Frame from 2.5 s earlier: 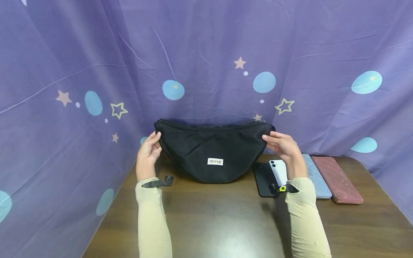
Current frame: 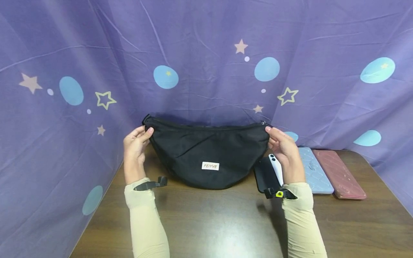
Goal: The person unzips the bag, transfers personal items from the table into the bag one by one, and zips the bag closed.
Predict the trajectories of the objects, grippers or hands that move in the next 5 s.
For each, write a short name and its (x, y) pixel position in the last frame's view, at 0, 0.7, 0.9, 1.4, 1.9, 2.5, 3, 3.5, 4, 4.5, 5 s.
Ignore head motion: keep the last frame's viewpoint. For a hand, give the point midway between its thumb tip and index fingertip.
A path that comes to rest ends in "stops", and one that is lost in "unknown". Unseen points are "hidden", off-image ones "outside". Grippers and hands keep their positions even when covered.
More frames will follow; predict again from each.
left hand: (146, 128) (147, 132) (149, 129) (151, 127) (178, 118) (250, 128) (252, 131) (253, 136) (252, 133) (250, 131) (248, 132)
right hand: (262, 128) (260, 142) (262, 141) (264, 138) (262, 136) (257, 137) (256, 138) (255, 136) (259, 136) (258, 132) (256, 135)

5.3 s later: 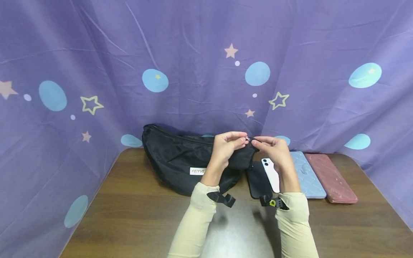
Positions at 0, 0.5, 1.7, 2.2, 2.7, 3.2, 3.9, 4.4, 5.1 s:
black zippered bag: (196, 162) (197, 162) (205, 162) (205, 162) (203, 162) (202, 163) (205, 163) stops
left hand: (241, 137) (237, 139) (218, 140) (214, 137) (205, 135) (193, 133) (179, 133) (175, 133) (169, 127)
right hand: (249, 140) (251, 138) (254, 139) (255, 138) (253, 138) (254, 139) (258, 138) (259, 138) (261, 137)

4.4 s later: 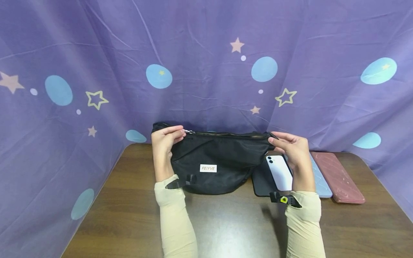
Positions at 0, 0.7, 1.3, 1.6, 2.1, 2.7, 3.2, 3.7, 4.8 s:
left hand: (179, 129) (173, 123) (162, 124) (157, 124) (152, 125) (146, 126) (139, 127) (137, 127) (142, 129)

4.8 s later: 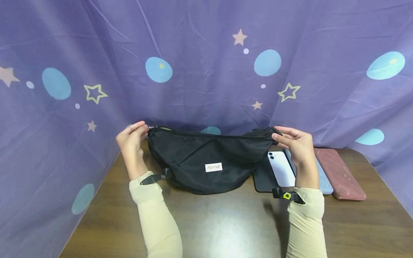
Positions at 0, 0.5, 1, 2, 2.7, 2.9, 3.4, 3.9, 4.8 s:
black zippered bag: (211, 160) (210, 161) (211, 163) (200, 157) (196, 152) (190, 154) (201, 164) (200, 178) (202, 183)
left hand: (142, 124) (158, 117) (189, 136) (183, 130) (182, 125) (176, 125) (192, 131) (199, 134) (202, 142)
right hand: (269, 131) (268, 131) (267, 132) (252, 144) (244, 154) (239, 146) (210, 140) (197, 147) (213, 150)

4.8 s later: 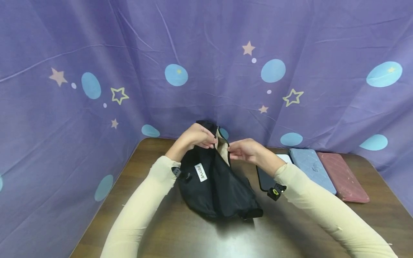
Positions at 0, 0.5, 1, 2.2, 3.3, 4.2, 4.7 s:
black zippered bag: (212, 178) (206, 170) (217, 178) (222, 183) (215, 180) (220, 180) (221, 180)
left hand: (212, 141) (197, 127) (216, 141) (220, 147) (224, 143) stops
right hand: (222, 149) (231, 159) (237, 158) (238, 163) (232, 164) (235, 162) (235, 162)

